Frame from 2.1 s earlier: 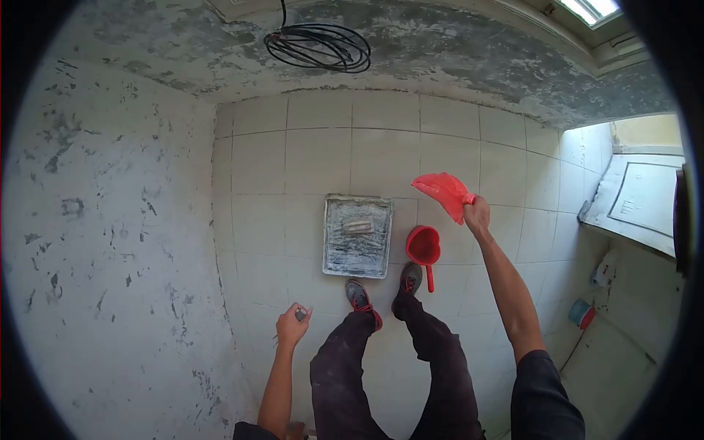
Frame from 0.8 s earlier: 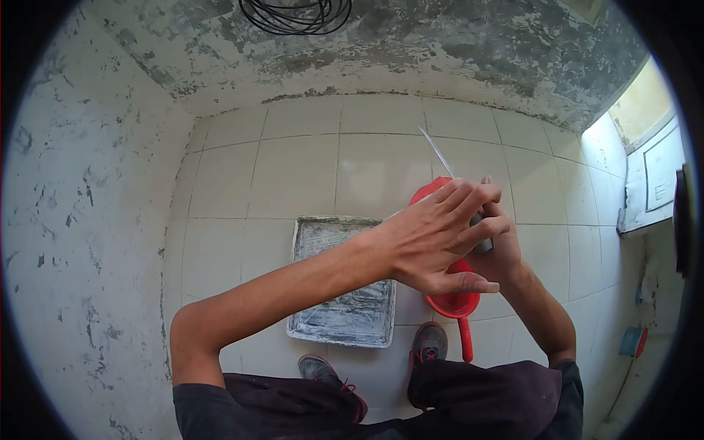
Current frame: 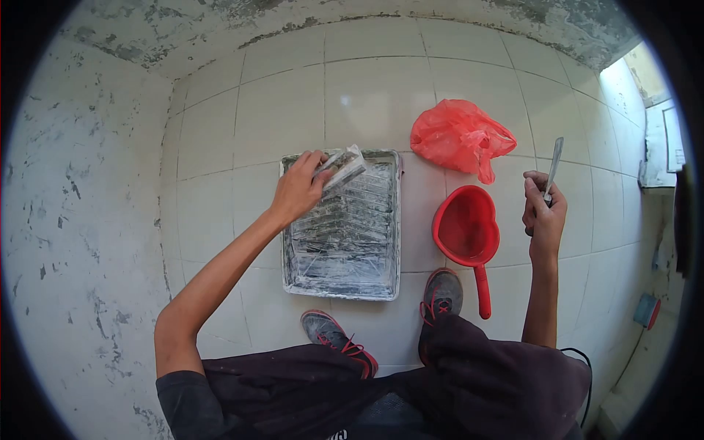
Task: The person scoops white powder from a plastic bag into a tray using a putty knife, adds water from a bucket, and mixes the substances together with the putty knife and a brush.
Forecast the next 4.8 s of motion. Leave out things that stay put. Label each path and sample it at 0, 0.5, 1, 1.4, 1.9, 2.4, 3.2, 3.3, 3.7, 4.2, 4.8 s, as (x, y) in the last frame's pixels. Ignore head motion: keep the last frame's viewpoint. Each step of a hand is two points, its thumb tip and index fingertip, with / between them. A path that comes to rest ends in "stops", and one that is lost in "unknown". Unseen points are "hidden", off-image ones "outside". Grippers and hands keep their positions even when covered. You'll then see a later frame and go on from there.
red plastic bag: (459, 136) (459, 136) (459, 136) (459, 122) (460, 135) (458, 127) (468, 136) (467, 137) (468, 137) (478, 137) (478, 141)
metal putty knife: (550, 183) (551, 184) (537, 160) (555, 134) (530, 118) (534, 122) (531, 138) (496, 137) (510, 120) (504, 157) (500, 152)
small rectangular plastering trowel: (341, 168) (373, 122) (366, 119) stops
left hand: (329, 173)/(325, 162) (367, 117)/(365, 111) (490, 131)/(468, 126) (394, 104)/(409, 104) (454, 125)/(434, 115) (403, 95)/(415, 99) (448, 110)/(414, 95) (451, 122)/(424, 95) (447, 125)/(436, 106) (445, 127)/(459, 106) (463, 142)/(464, 101)
right hand: (528, 179)/(525, 176) (533, 185)/(529, 181) (517, 163)/(520, 158) (544, 121)/(538, 123) (523, 126)/(540, 114) (522, 111)/(518, 126) (523, 139)/(523, 137) (498, 143)/(494, 142) (510, 127)/(507, 124) (508, 166)/(505, 152) (507, 161)/(511, 154)

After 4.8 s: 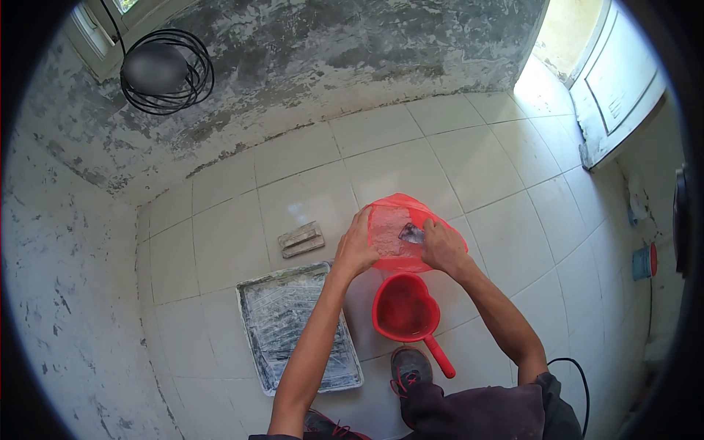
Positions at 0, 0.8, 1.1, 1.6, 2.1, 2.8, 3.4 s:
metal putty knife: (418, 235) (414, 238) (420, 236) (423, 239) (350, 308) (335, 370) (340, 371)
left hand: (376, 244)/(369, 206) (377, 239)/(373, 204) (345, 237)/(346, 217) (226, 341)/(227, 333) (246, 372)/(251, 371) (259, 379)/(265, 378) (260, 378)/(264, 377)
right hand: (427, 241)/(430, 233) (412, 239)/(416, 231) (422, 242)/(426, 231) (428, 247)/(430, 233) (362, 318)/(359, 301) (360, 374)/(344, 368) (367, 373)/(347, 370)

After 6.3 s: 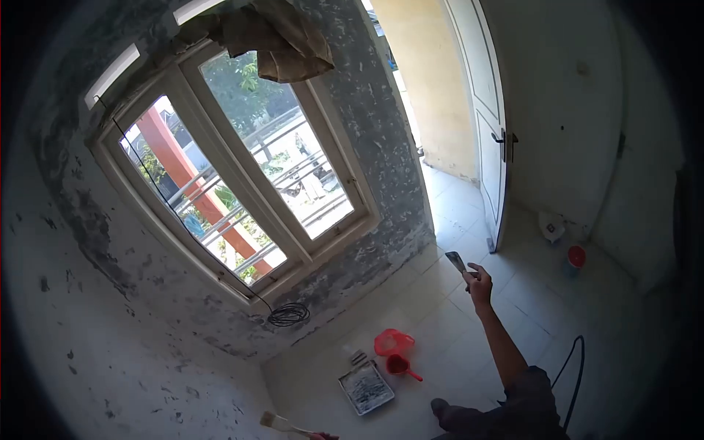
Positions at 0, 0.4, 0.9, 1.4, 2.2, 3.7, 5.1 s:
metal putty knife: hidden (390, 248) (452, 403) outside (482, 399) (419, 359) (402, 368)
paintbrush with red-tipped handle: hidden (288, 378) (266, 365) hidden hidden (339, 395) (390, 362)

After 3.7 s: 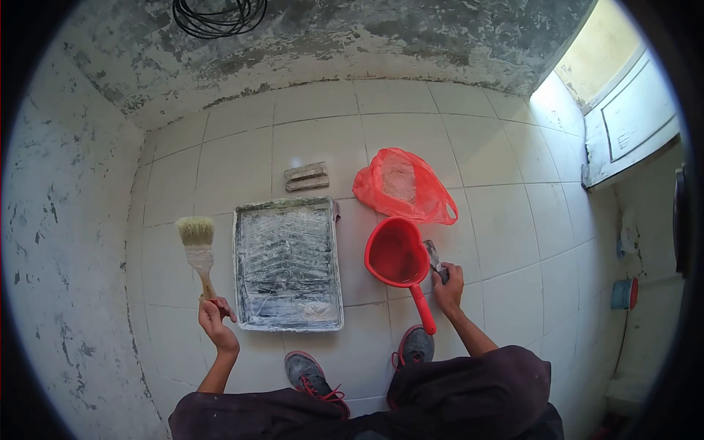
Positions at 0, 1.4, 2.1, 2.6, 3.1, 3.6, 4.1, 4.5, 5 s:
metal putty knife: (436, 263) (422, 282) stops
plaster-stained paint tray: (288, 265) (290, 266) (308, 273) (309, 274) (308, 279) (309, 289) stops
paintbrush with red-tipped handle: (201, 262) (409, 244) (400, 256) (401, 254) (409, 248) (396, 273) (368, 320) (363, 330) (373, 319)
left hand: (203, 303)/(219, 309) (241, 286)/(246, 284) (267, 308)/(267, 302) (269, 309)/(269, 303) (273, 318)/(272, 312) (282, 336)/(282, 329) stops
right hand: (437, 274)/(443, 265) (436, 250)/(440, 239) (406, 246)/(408, 243) (415, 242)/(416, 239) (431, 233)/(431, 232) (425, 262)/(427, 259) (384, 332)/(385, 327) (378, 349)/(376, 345) (388, 333)/(388, 326)

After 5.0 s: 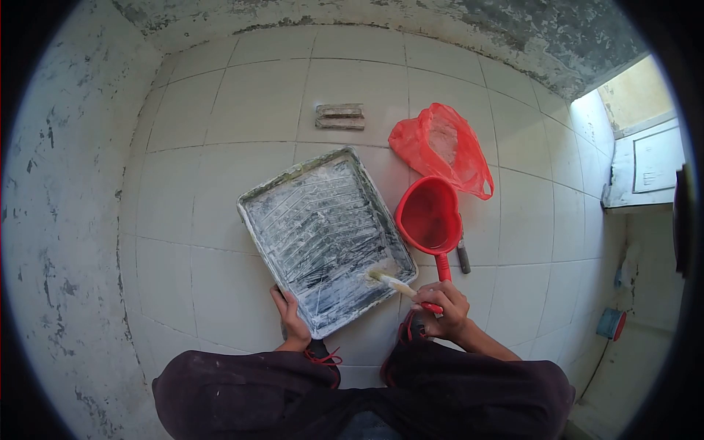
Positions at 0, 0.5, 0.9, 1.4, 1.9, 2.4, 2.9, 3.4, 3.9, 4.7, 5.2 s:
metal putty knife: (462, 253) (462, 253) (462, 253) (462, 253) (462, 253) (462, 253) (462, 253) (462, 253) (462, 253) (433, 267) (330, 254)
plaster-stained paint tray: (328, 240) (328, 240) (326, 240) (326, 239) (329, 239) (330, 241) (329, 240) (329, 241) (331, 239) (318, 233) (323, 222)
paintbrush with red-tipped handle: (400, 287) (398, 288) (391, 279) (411, 257) (450, 222) (465, 226) (406, 293) (411, 286) (447, 219) (405, 198) (405, 198)
left hand: (285, 292)/(285, 279) (285, 289)/(284, 279) (284, 289)/(282, 277) (284, 290)/(282, 278) (287, 290)/(285, 279) (286, 290)/(287, 280) (287, 291)/(288, 282) (287, 291)/(287, 281) (288, 289)/(286, 278) (265, 264)/(269, 258) (255, 241)/(262, 240)
right hand: (413, 305)/(418, 298) (420, 302)/(412, 297) (410, 292)/(404, 286) (446, 244)/(445, 244) (482, 214)/(479, 214) (501, 215)/(495, 216) (420, 302)/(421, 295) (432, 295)/(434, 287) (475, 221)/(476, 210) (454, 276)/(451, 264) (352, 244)/(351, 241)

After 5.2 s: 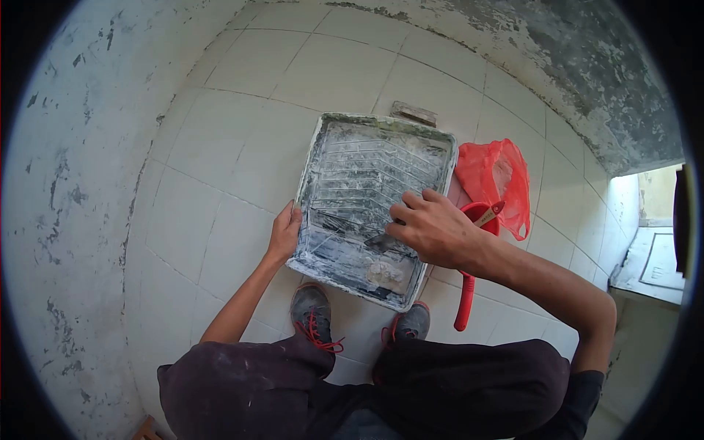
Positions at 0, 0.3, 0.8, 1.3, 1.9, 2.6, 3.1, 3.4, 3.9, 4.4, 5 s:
metal putty knife: (382, 240) (380, 245) (377, 254) (374, 265) (395, 262) (415, 258) (422, 247) (407, 256) (401, 251) (415, 234) (411, 249)
plaster-stained paint tray: (372, 209) (372, 195) (383, 195) (387, 196) (386, 196) (386, 202) (383, 206) (384, 205) (384, 204) (381, 208) (377, 210)
left hand: (299, 206)/(305, 207) (288, 197)/(291, 200) (294, 196)/(295, 199) (297, 196)/(297, 197) (297, 197)/(298, 193) (306, 215)/(307, 213) (306, 217)/(306, 210) (308, 219)/(307, 211) (307, 221)/(307, 212) (308, 229)/(308, 222) (308, 232)/(307, 222)
right hand: (407, 237)/(407, 234) (394, 224)/(401, 225) (377, 242)/(385, 239) (373, 250)/(382, 248) (379, 268)/(390, 266) (436, 264)/(425, 253) (429, 255)/(433, 232) (410, 263)/(411, 245) (405, 260)/(405, 242) (413, 249)/(413, 230) (420, 256)/(418, 240)

